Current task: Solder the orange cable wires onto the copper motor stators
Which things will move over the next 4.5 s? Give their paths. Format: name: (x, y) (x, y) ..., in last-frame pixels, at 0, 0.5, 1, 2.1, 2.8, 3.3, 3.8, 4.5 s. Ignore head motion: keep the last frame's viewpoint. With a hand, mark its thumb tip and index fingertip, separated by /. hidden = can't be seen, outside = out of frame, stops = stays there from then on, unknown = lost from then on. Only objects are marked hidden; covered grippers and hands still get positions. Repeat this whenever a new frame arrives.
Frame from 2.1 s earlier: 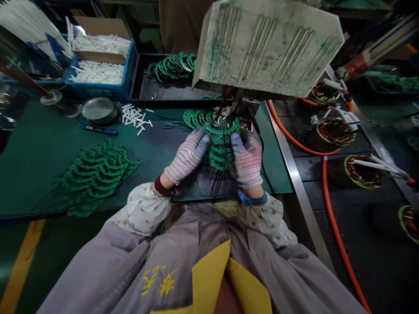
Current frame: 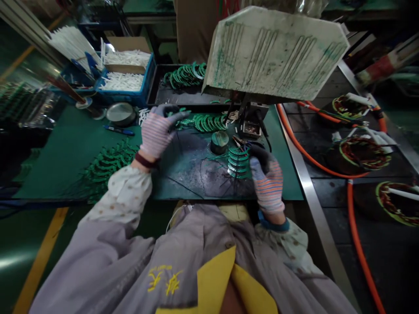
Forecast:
green curved circuit board panel: (175, 118) (187, 122) hidden hidden hidden hidden hidden hidden
green curved circuit board panel: (238, 162) (237, 161) (236, 145) (220, 131) (228, 140) (227, 130) (194, 168) (192, 175)
left hand: (183, 123)/(189, 116) (176, 129)/(190, 119) (213, 147)/(215, 134) (207, 122)/(224, 123) (224, 125)/(234, 130) (226, 116)/(230, 118) (189, 184)/(193, 171) (198, 183)/(196, 161)
right hand: (247, 157)/(247, 147) (245, 161)/(249, 151) (240, 150)/(255, 133) (226, 143)/(221, 146) (236, 134)/(230, 134) (231, 129)/(227, 135) (207, 185)/(199, 175) (206, 157)/(197, 153)

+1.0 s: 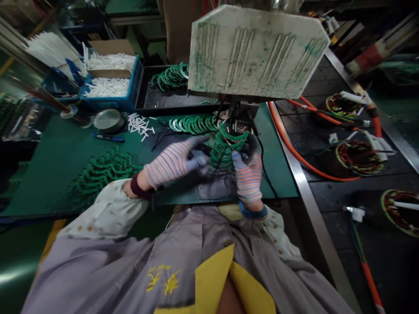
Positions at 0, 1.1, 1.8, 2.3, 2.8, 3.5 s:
green curved circuit board panel: (227, 148) (210, 135) (219, 142) (218, 133) (188, 173) (186, 180)
left hand: (203, 152)/(204, 138) (196, 126)/(214, 126) (215, 127)/(226, 131) (215, 119)/(220, 121) (182, 189)/(187, 177) (193, 188)/(189, 166)
right hand: (231, 154)/(245, 134) (217, 147)/(212, 149) (226, 136)/(221, 136) (222, 131)/(218, 137) (202, 189)/(194, 179) (199, 161)/(190, 157)

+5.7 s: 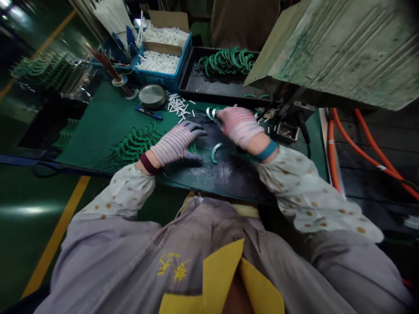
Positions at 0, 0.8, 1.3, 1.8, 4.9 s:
green curved circuit board panel: (194, 146) (216, 151) (209, 112) (200, 113) (201, 106)
left hand: (205, 162)/(208, 134) (218, 160)/(222, 136) (215, 125)/(213, 102) (198, 112)/(201, 106) (245, 122)/(248, 123)
right hand: (218, 122)/(216, 122) (228, 165)/(222, 156) (230, 163)/(223, 158) (230, 164)/(223, 160) unknown

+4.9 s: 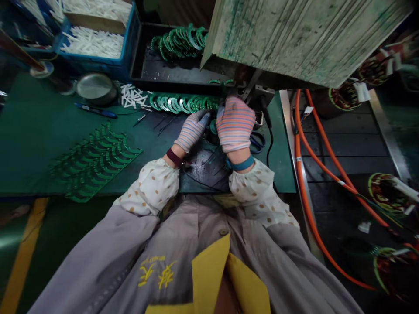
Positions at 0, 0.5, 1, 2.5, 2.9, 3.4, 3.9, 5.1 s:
green curved circuit board panel: (213, 125) (238, 135) (232, 139) (212, 101) (220, 101) hidden hidden hidden
green curved circuit board panel: hidden hidden hidden (232, 154) (237, 135) (229, 134) (232, 135) (186, 157)
left hand: (210, 114)/(214, 114) (227, 122)/(222, 132) (219, 139)/(214, 151) (208, 105)/(217, 103) (224, 139)/(219, 121) (216, 114)/(228, 113) unknown

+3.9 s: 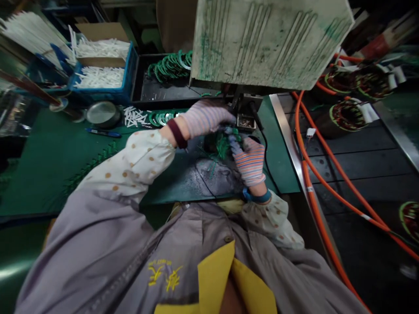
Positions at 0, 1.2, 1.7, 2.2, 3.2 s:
green curved circuit board panel: (227, 141) (186, 166) (185, 172) (173, 143) (199, 114)
right hand: (229, 138)/(226, 141) (197, 181)/(189, 168) (205, 176)/(199, 170) (211, 154)/(206, 148) (219, 132)/(208, 122)

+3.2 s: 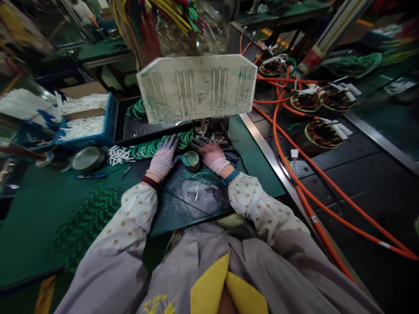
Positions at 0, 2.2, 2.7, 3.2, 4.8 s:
green curved circuit board panel: hidden (187, 179) (192, 192) (169, 186) (194, 152)
green curved circuit board panel: hidden (161, 185) (171, 198) (180, 209) (180, 209)
double green circuit board panel: hidden (98, 237) (84, 235) stops
left hand: (181, 153)/(179, 138) (51, 234)/(63, 224) unknown
right hand: (201, 154)/(190, 146) (199, 202)/(194, 183) (198, 202)/(194, 186) (176, 183)/(178, 167) unknown

